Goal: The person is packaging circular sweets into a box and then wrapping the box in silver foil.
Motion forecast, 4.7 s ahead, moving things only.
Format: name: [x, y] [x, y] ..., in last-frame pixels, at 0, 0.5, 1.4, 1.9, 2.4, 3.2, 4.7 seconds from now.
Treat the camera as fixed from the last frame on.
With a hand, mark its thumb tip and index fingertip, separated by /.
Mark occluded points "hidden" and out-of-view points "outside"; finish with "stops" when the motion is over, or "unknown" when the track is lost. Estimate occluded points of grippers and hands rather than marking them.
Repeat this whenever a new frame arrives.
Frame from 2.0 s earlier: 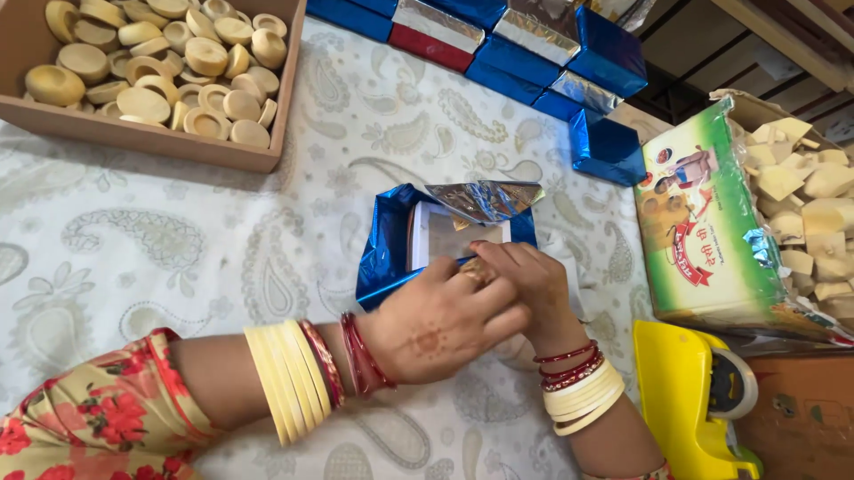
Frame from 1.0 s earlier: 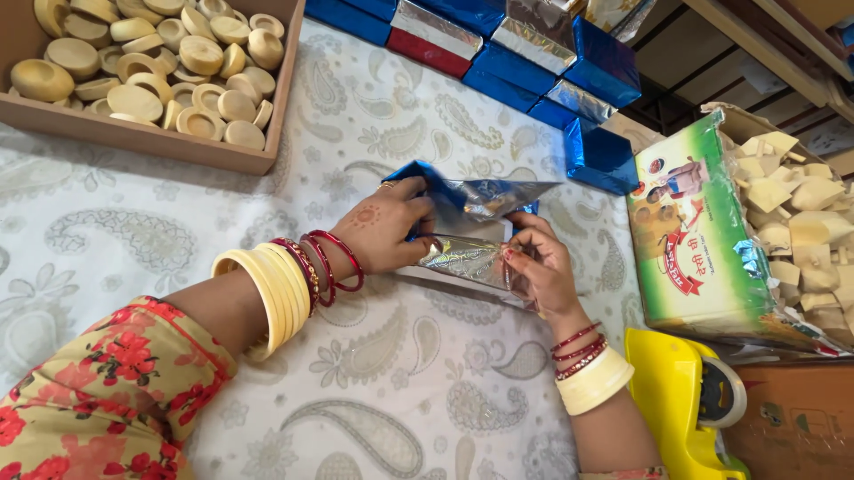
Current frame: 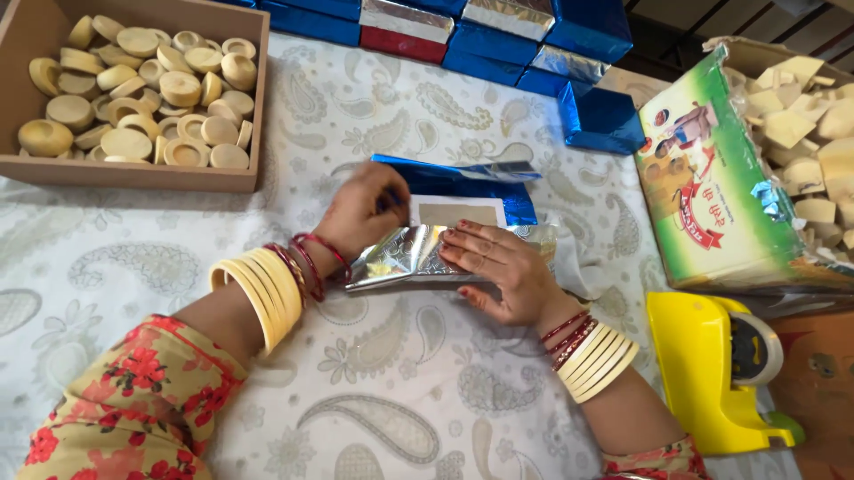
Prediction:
silver and blue foil sheet: [443, 229] [447, 215] [480, 211] [463, 229] [467, 219] [467, 219] [452, 215]
small white cardboard box: [456, 216] [491, 212] hidden hidden hidden hidden hidden
left hand: [408, 222]/[406, 206] [401, 221]/[406, 185] [424, 246]/[438, 228] [405, 224]/[409, 222] [444, 282]/[463, 224] [442, 252]/[446, 247] [445, 281]/[462, 245]
right hand: [459, 287]/[442, 250] [460, 286]/[441, 249] [467, 280]/[454, 250] [461, 286]/[454, 259] [465, 285]/[455, 255] [457, 280]/[454, 248] [476, 272]/[475, 264]

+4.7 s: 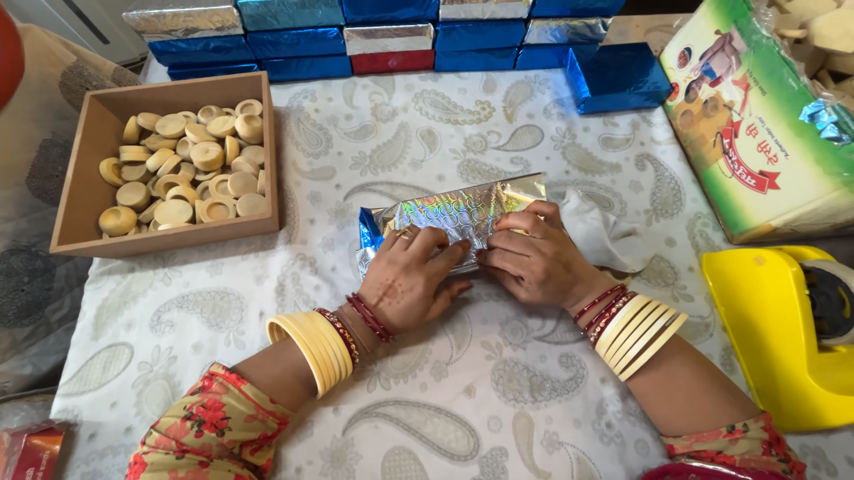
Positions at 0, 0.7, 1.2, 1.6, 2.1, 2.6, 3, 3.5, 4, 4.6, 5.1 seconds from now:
silver and blue foil sheet: [454, 217] [417, 192] [401, 197] [394, 196] [405, 190] [406, 186] [391, 169] [416, 146] [382, 164] [395, 181] [412, 174]
left hand: [458, 282]/[466, 245] [422, 237]/[420, 233] [416, 238]/[424, 227] [425, 236]/[429, 226] [426, 233]/[432, 221] [410, 225]/[423, 211] [387, 210]/[401, 194] [383, 204]/[380, 208] [395, 206]/[405, 187] [429, 226]/[435, 219] [433, 227]/[438, 216]
right hand: [491, 268]/[486, 261] [561, 188]/[564, 186] [554, 196]/[556, 200] [744, 297]/[754, 287] outside outside outside outside outside [499, 212]/[503, 179] [466, 182]/[471, 150]

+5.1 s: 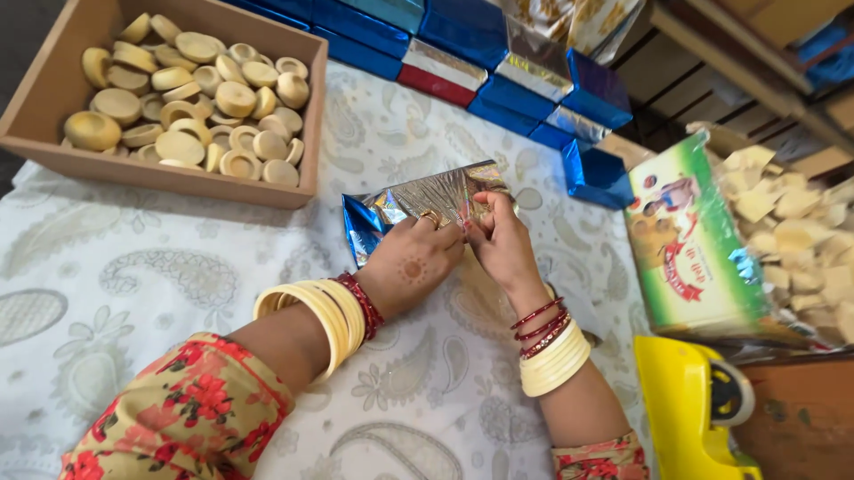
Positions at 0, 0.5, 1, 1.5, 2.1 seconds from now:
silver and blue foil sheet: [423, 204] [442, 205] [446, 199] [450, 200] [435, 174]
left hand: [441, 263]/[447, 254] [442, 258]/[445, 252] [443, 254]/[454, 244] [424, 247]/[438, 207] [411, 194]/[381, 182]
right hand: [466, 226]/[479, 198] [470, 229]/[484, 208] [473, 248]/[500, 203] [481, 251]/[483, 224] [448, 253]/[462, 198]

